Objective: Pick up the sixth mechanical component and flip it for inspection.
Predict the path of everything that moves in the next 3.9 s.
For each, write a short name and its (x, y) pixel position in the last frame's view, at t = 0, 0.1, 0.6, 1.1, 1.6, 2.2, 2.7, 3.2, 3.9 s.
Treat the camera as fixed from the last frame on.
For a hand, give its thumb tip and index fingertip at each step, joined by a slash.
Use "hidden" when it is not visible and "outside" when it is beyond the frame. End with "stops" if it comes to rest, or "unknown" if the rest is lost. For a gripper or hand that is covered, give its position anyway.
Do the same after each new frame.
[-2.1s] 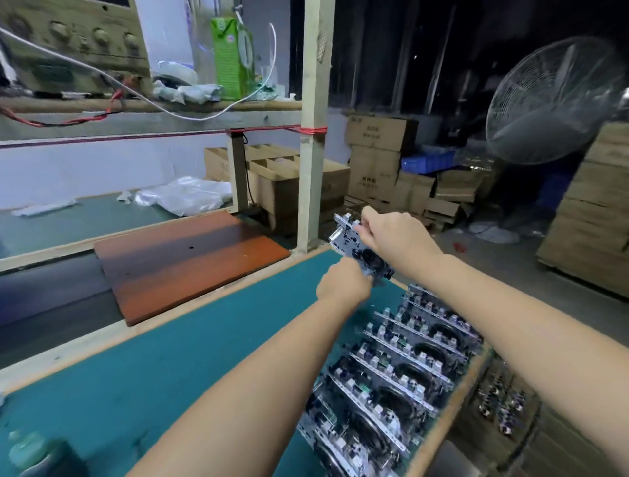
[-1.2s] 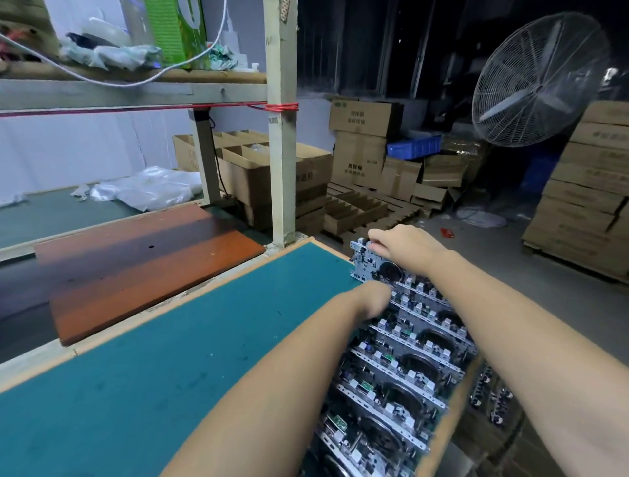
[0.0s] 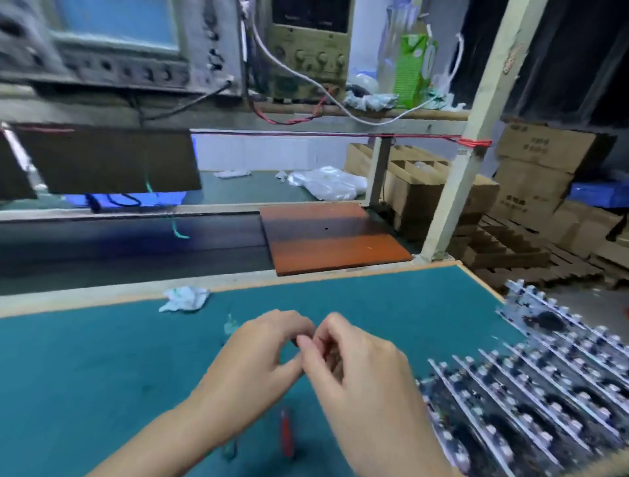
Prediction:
metal cassette mechanism: hidden hidden outside outside outside (45, 454) (40, 455) (42, 462) (34, 464)
left hand: (317, 354)/(319, 369) (233, 377)/(232, 394) outside outside (39, 440)/(24, 405) outside/(89, 397) outside/(85, 385) outside/(78, 379) outside/(75, 376)
right hand: (289, 339)/(319, 361) (197, 377)/(225, 391) outside outside (106, 378)/(108, 373) (180, 397)/(170, 411) (182, 397)/(169, 413) (185, 389)/(176, 408) outside/(124, 374)

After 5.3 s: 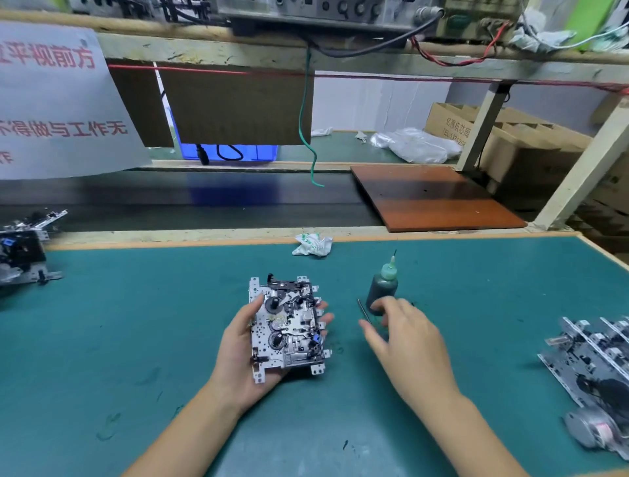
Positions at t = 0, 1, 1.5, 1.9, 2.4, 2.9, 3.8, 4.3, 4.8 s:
green-handled screwdriver: (366, 315) (374, 364) (365, 363) (368, 364) (379, 369) (387, 367) (376, 370) (378, 374) (387, 375)
left hand: (278, 293)/(314, 292) (266, 289)/(319, 308) (265, 288)/(319, 308) (267, 286)/(318, 306) stops
right hand: (359, 317)/(369, 309) (313, 323)/(331, 358) (313, 329)/(337, 361) (315, 327)/(335, 357) (313, 328)/(342, 369) (318, 323)/(352, 371) (317, 326)/(341, 361) (318, 332)/(350, 366) (316, 332)/(357, 364)

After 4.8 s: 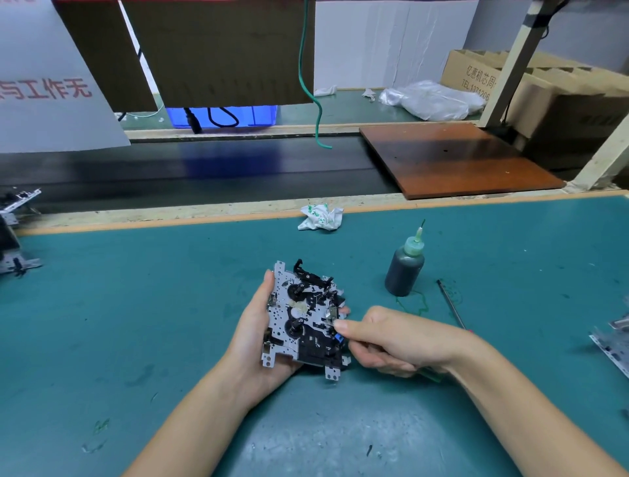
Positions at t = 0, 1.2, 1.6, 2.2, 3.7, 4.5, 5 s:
metal cassette mechanism: (305, 320) (308, 306) (310, 328) (305, 347) (325, 338) (332, 339) (334, 333)
green-handled screwdriver: (418, 370) (408, 346) (360, 279) hidden (404, 311) stops
left hand: (275, 269)/(331, 293) (247, 261)/(327, 288) (286, 274)/(336, 301) (262, 266)/(323, 323) (323, 389)/(277, 396) (333, 418)/(277, 397) (323, 408)/(275, 385)
right hand: (330, 320)/(381, 357) (352, 290)/(367, 322) (358, 274)/(360, 313) (344, 368)/(348, 327) (348, 387)/(394, 362) (354, 376)/(394, 354) (351, 364)/(397, 359)

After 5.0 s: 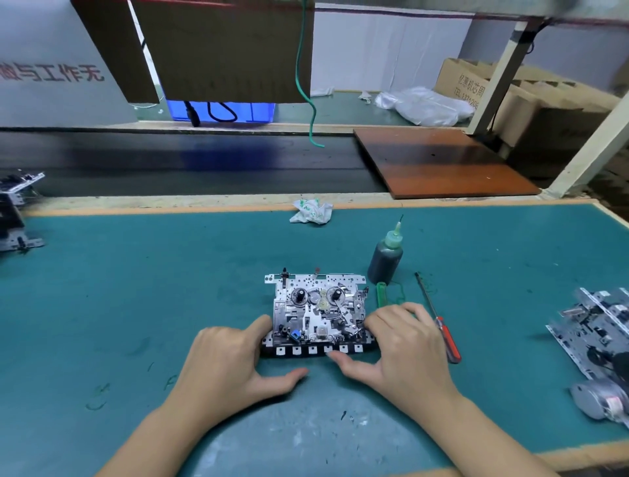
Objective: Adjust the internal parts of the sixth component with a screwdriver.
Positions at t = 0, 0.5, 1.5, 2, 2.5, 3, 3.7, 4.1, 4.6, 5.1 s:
metal cassette mechanism: (317, 314) (314, 320) (316, 323) (318, 328) (313, 323) (313, 287) stops
oil bottle with green nozzle cap: (386, 257) (386, 257) (386, 257) (386, 257) (386, 257) (386, 257) (423, 255) (400, 274) (395, 274) (393, 276)
left hand: (304, 377)/(262, 356) (301, 365)/(260, 365) (303, 368)/(252, 374) (307, 375)/(253, 372) (317, 380)/(259, 375) (323, 333)/(257, 330) (313, 317)/(260, 333) (315, 313)/(264, 329) (315, 312)/(262, 329) (314, 311)/(257, 337)
right hand: (332, 341)/(374, 340) (340, 346)/(372, 335) (337, 363)/(374, 342) (341, 363)/(378, 348) (339, 351)/(373, 343) (379, 273)/(414, 239) (415, 249)/(419, 244) (398, 263)/(395, 266) (391, 264)/(387, 269) (389, 266)/(386, 268)

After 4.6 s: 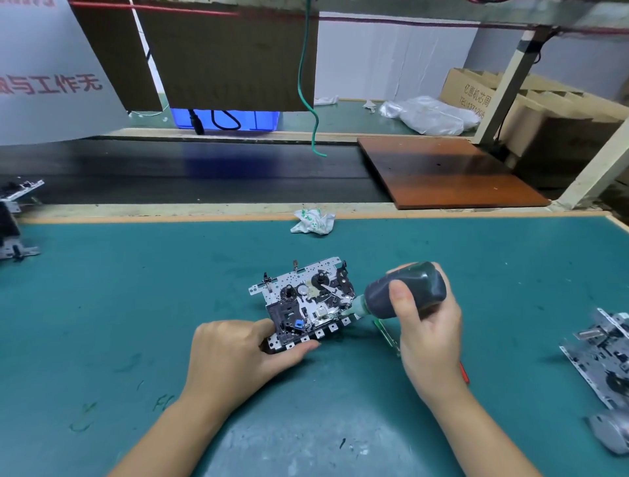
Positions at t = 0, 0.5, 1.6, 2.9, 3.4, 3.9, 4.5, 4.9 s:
metal cassette mechanism: (308, 303) (307, 304) (309, 303) (290, 326) (281, 322) (306, 332) stops
oil bottle with green nozzle cap: (398, 293) (396, 294) (400, 275) stops
left hand: (314, 331)/(257, 348) (312, 330)/(252, 356) (310, 325)/(247, 354) (288, 282)/(257, 304) (311, 314)/(301, 282) (257, 304)/(238, 307) (306, 313)/(319, 309) (309, 310)/(320, 304)
right hand: (394, 282)/(390, 286) (393, 284)/(389, 285) (384, 278)/(412, 253) (288, 390)/(313, 347) (304, 353)/(311, 338) (329, 329)/(341, 298) (310, 339)/(315, 309) (310, 339)/(316, 312)

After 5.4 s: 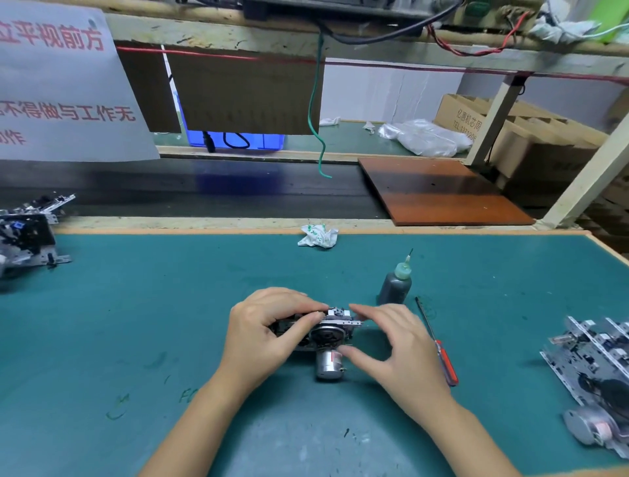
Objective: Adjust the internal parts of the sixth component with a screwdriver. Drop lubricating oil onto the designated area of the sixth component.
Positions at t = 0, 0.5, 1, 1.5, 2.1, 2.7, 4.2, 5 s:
metal cassette mechanism: (319, 334) (320, 336) (321, 335) (321, 335) (319, 339) (628, 267) outside hidden
left hand: (319, 310)/(325, 308) (319, 311)/(326, 310) (318, 311)/(327, 308) (321, 311)/(327, 308) (312, 318)/(308, 313) outside outside (54, 385)/(55, 367)
right hand: (338, 345)/(345, 313) (344, 348)/(348, 329) (318, 339)/(324, 313) (332, 353)/(340, 329) (315, 313)/(338, 309) outside outside (84, 381)/(81, 364)

